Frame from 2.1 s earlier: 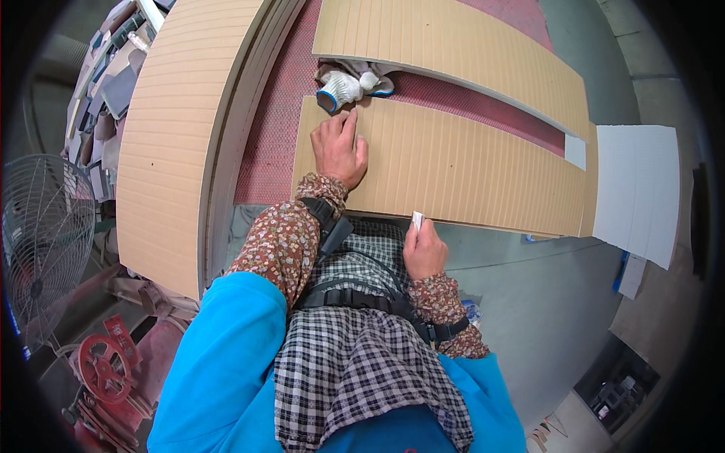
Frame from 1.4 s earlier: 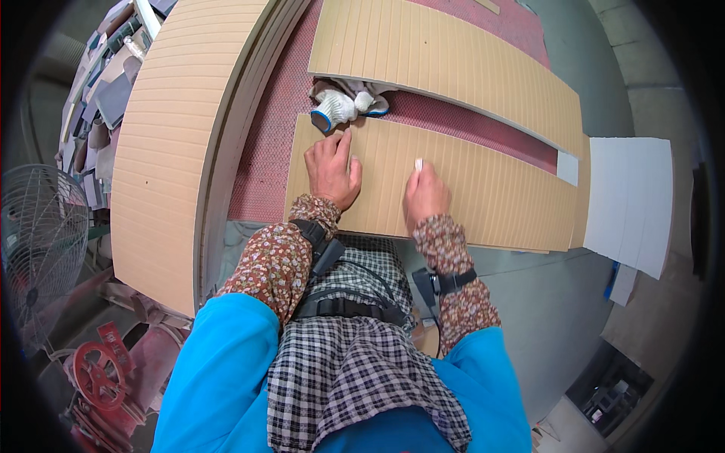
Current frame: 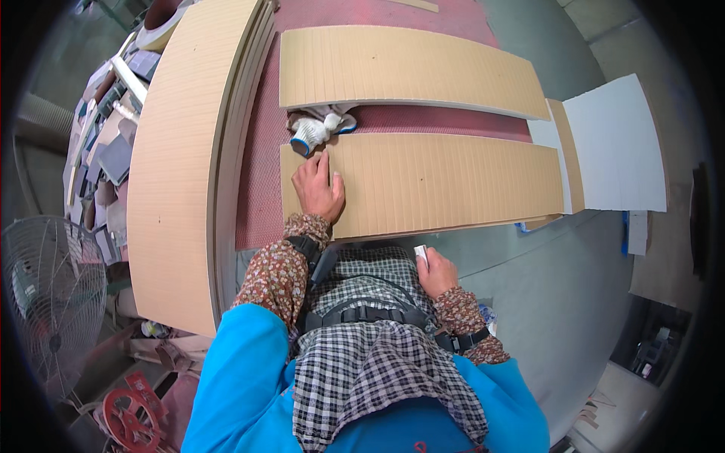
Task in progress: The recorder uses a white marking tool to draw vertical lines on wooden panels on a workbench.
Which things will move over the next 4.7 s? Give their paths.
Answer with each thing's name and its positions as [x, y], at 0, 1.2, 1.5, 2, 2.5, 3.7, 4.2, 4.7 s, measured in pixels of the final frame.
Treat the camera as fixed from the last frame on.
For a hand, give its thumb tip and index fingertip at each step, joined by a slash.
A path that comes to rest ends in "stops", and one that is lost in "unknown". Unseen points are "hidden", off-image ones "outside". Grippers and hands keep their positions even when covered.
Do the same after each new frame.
small white sanding block: [421, 254] [462, 216] [449, 207] [450, 188] [455, 184] hidden hidden [473, 172]
left hand: [335, 176]/[324, 152] [335, 205]/[318, 178] [319, 197]/[309, 172] [316, 174]/[307, 156] [319, 173]/[306, 155] [263, 201]/[269, 202] [257, 195]/[266, 198] [273, 200]/[278, 200]
right hand: [419, 259]/[428, 260] [463, 210]/[470, 215] [454, 211]/[460, 207] [451, 195]/[460, 183] [456, 189]/[464, 177] unknown

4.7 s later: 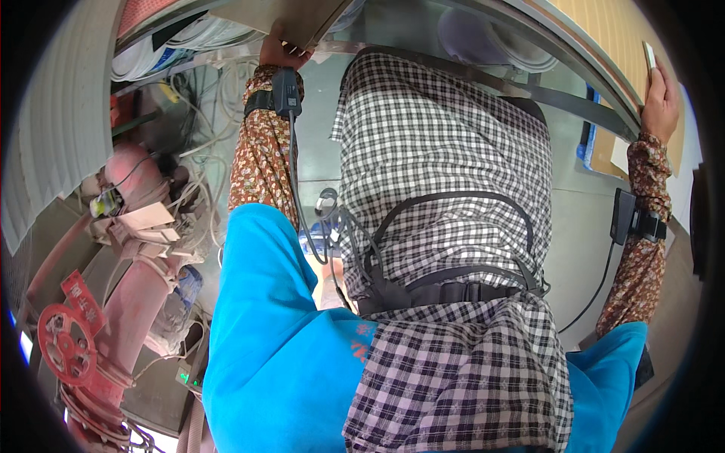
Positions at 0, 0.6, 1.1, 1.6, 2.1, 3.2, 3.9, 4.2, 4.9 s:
small white sanding block: [650, 57] [660, 74] hidden hidden hidden hidden hidden hidden hidden
flat brown board piece: [289, 17] outside outside outside outside outside hidden hidden hidden
left hand: [279, 23]/[291, 25] [351, 5]/[342, 5] outside outside outside outside [358, 56]/[357, 43] [399, 58]/[396, 49] [452, 7]/[427, 11]

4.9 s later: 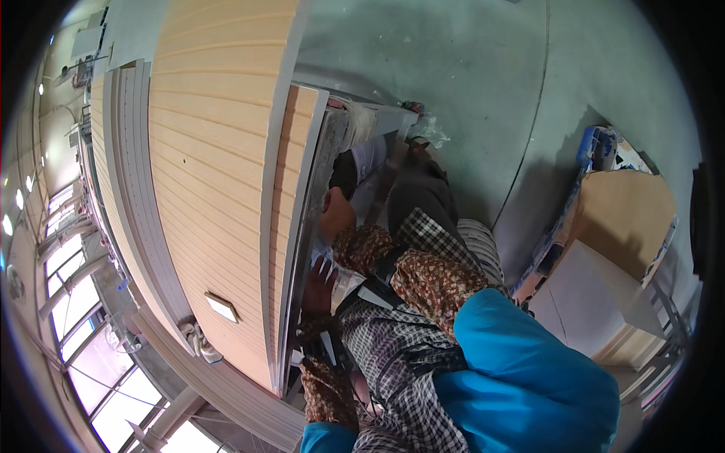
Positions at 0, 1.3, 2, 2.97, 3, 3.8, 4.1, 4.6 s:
white paper strip with writing: hidden hidden [401, 263] [392, 279] [391, 279] [382, 268] [383, 265] [384, 261]
right hand: [313, 207]/[327, 200] [387, 126]/[392, 123] [406, 267]/[411, 270] [408, 287]/[386, 279] [409, 286]/[384, 280] [395, 262]/[401, 259] [397, 259]/[402, 255] [398, 255]/[403, 252]

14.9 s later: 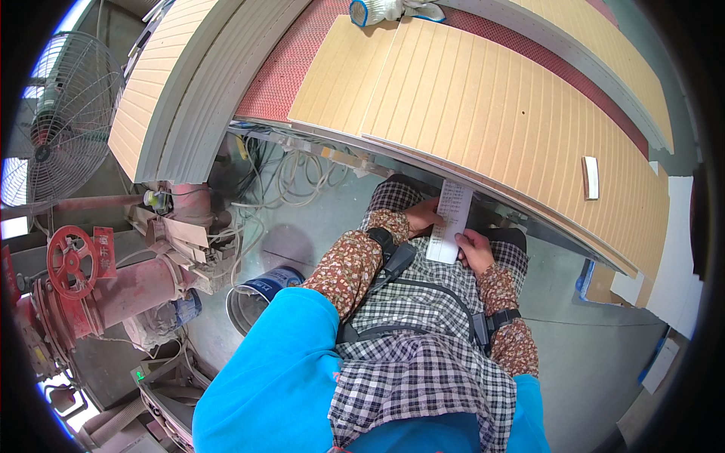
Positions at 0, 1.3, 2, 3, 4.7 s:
white paper strip with writing: [450, 222] [449, 223] [450, 222] [502, 198] hidden
left hand: [444, 228]/[457, 208] [446, 227]/[457, 206] [445, 228]/[457, 207] [448, 213]/[450, 203] [439, 228]/[441, 214]
right hand: [457, 237]/[454, 237] [457, 237]/[454, 239] [457, 237]/[453, 238] [511, 202]/[508, 203] [483, 208]/[480, 215]

